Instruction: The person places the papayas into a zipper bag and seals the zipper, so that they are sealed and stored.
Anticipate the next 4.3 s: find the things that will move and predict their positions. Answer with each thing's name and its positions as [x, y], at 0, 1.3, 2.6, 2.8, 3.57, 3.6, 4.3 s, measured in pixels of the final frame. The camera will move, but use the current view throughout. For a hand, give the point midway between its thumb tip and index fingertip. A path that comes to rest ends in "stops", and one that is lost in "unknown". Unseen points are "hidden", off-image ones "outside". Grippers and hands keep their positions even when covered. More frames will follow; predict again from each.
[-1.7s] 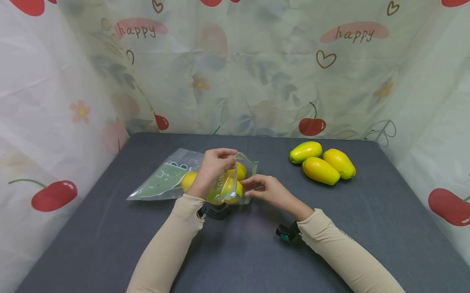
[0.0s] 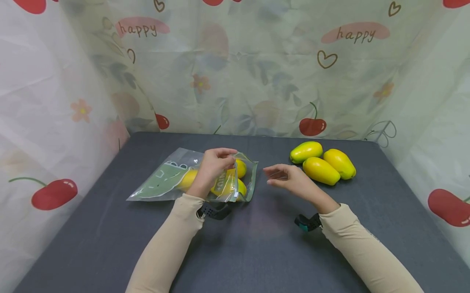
yellow papaya: [321, 171] [321, 171] [319, 172] [319, 172] [307, 161] [305, 161] [285, 157]
right hand: [265, 176] [321, 151] [316, 167] [315, 167] [305, 156] [304, 156] [285, 155]

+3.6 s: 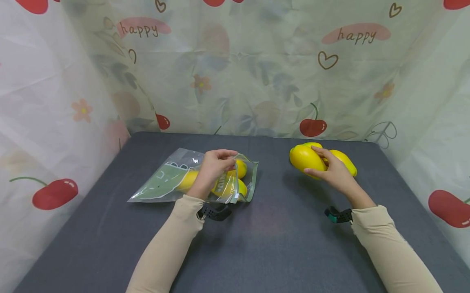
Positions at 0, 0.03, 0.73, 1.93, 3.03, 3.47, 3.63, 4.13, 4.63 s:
yellow papaya: [308, 161] [306, 161] [286, 158] [259, 181] [240, 180] [237, 179] [236, 179] [232, 178] [227, 180]
right hand: [306, 157] [305, 157] [286, 155] [258, 180] [247, 179] [246, 178] stops

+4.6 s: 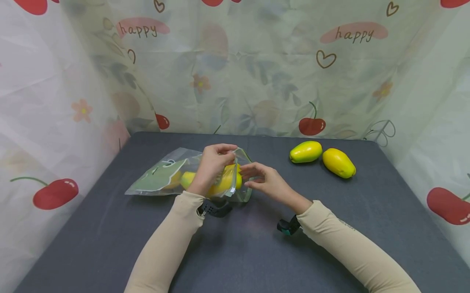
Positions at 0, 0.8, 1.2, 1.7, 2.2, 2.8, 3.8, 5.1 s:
yellow papaya: [226, 179] [232, 169] stops
yellow papaya: [339, 163] [339, 163] [339, 163] [339, 163] [339, 163] [339, 163] [338, 162] [323, 147]
right hand: [242, 176] [244, 180] [255, 172] [279, 156] [312, 144] [330, 143] [334, 156] [324, 143]

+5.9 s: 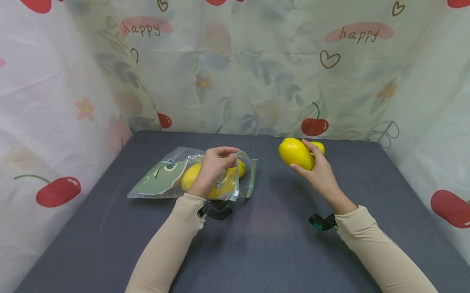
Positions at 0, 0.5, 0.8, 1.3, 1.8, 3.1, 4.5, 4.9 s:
yellow papaya: [296, 155] [274, 168] [264, 175] [256, 183] [251, 185] [234, 179] [222, 186] [223, 184]
right hand: [295, 152] [272, 166] [264, 172] [253, 181] [250, 183] [246, 176] [240, 185] [244, 181]

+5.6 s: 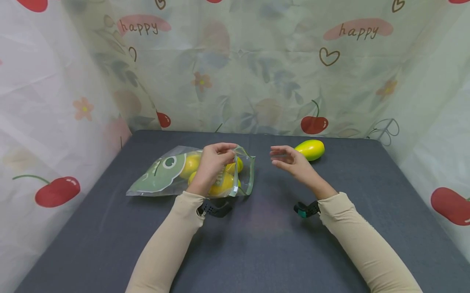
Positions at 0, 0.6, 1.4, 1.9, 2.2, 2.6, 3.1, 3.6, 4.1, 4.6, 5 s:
yellow-green papaya: [309, 150] [309, 150] [307, 150] [311, 150] [312, 151] [309, 150] [305, 149] [295, 145] [282, 149] [278, 160] [274, 171]
right hand: [271, 155] [295, 143] [311, 147] [316, 147] [315, 147] [312, 148] [309, 147] [299, 143] [286, 149] [282, 160] [278, 170]

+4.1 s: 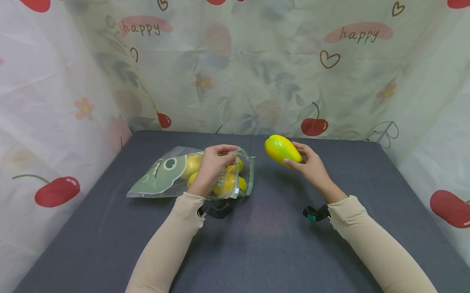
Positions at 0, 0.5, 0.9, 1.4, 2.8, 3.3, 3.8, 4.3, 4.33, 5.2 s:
yellow-green papaya: [283, 151] [279, 161] [275, 172] [268, 186] [245, 183] [239, 181] [236, 181] [233, 182] [233, 182] [227, 190]
right hand: [287, 150] [283, 161] [278, 171] [271, 183] [253, 179] [251, 177] [251, 176] [248, 177] [248, 178] [245, 190]

